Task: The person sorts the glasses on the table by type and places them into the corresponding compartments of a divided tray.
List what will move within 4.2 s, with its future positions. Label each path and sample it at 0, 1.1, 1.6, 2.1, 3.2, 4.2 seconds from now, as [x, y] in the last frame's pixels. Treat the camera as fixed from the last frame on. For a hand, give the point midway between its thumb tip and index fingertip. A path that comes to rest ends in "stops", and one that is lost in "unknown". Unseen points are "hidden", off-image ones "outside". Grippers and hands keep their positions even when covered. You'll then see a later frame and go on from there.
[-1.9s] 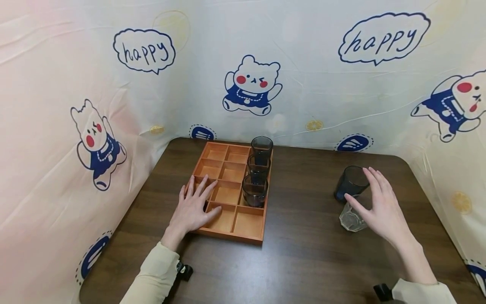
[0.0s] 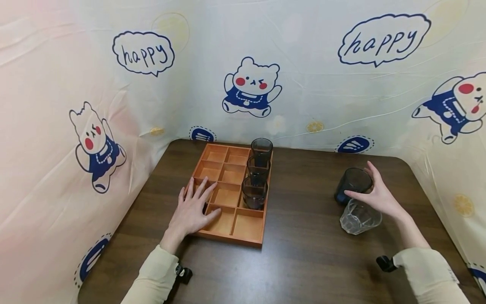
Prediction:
dark smoky glass tumbler: [353, 185] [354, 184] [354, 184] [355, 182] [363, 175] [357, 169]
right hand: [353, 176] [350, 180] [347, 183] [346, 181] [357, 171] [351, 165]

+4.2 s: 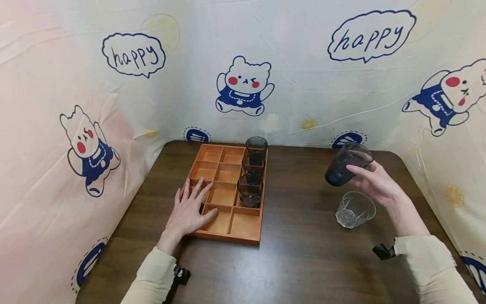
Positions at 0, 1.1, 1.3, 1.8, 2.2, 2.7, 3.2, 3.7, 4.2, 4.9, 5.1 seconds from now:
dark smoky glass tumbler: [348, 164] [324, 184] [319, 189] [306, 199] [298, 204] [283, 207] [272, 208] [260, 213] [255, 214] [249, 218] [249, 218]
right hand: [343, 160] [318, 180] [312, 186] [298, 197] [288, 203] [272, 206] [260, 209] [247, 214] [242, 215] [236, 220] [235, 220]

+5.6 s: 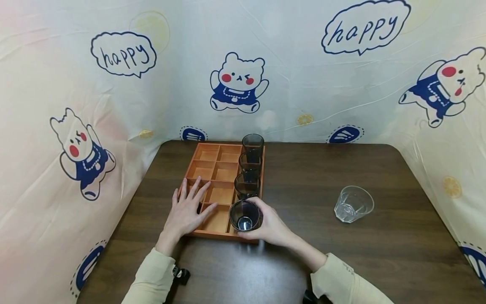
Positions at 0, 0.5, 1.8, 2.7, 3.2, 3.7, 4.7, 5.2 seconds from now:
right hand: [233, 219] [232, 219] [241, 218] [266, 214] [288, 208] [309, 202] [342, 197] [354, 198]

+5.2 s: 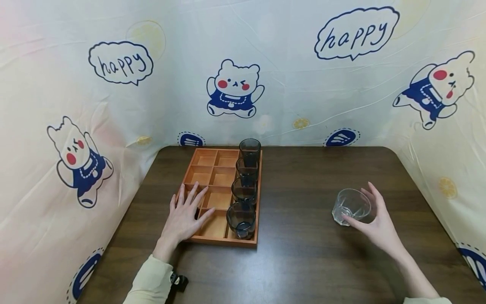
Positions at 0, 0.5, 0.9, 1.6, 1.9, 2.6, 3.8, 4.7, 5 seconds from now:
clear faceted glass tumbler: [351, 207] [351, 207] [351, 207] [347, 203] [343, 199] [330, 193] [302, 167] [278, 153] [275, 148]
right hand: [350, 201] [349, 203] [345, 205] [343, 201] [341, 196] [328, 189] [297, 160] [275, 144] [271, 140]

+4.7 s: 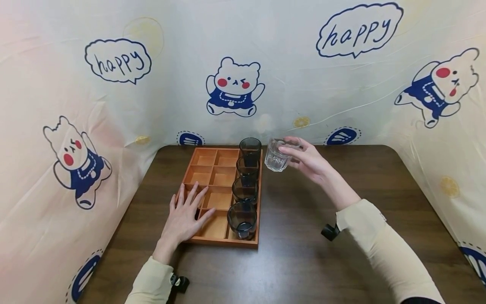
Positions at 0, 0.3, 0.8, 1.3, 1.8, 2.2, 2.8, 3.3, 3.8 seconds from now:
clear faceted glass tumbler: [279, 153] [276, 148] [266, 138] [251, 136] [242, 134] [238, 134] [232, 135] [229, 140] [227, 144]
right hand: [276, 144] [272, 139] [262, 131] [246, 129] [237, 128] [234, 131] [226, 133] [221, 139] [218, 141]

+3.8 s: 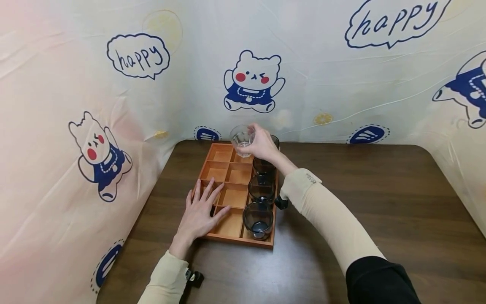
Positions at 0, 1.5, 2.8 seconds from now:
clear faceted glass tumbler: [244, 141] [243, 152] [243, 152]
right hand: [235, 137] [236, 156] unknown

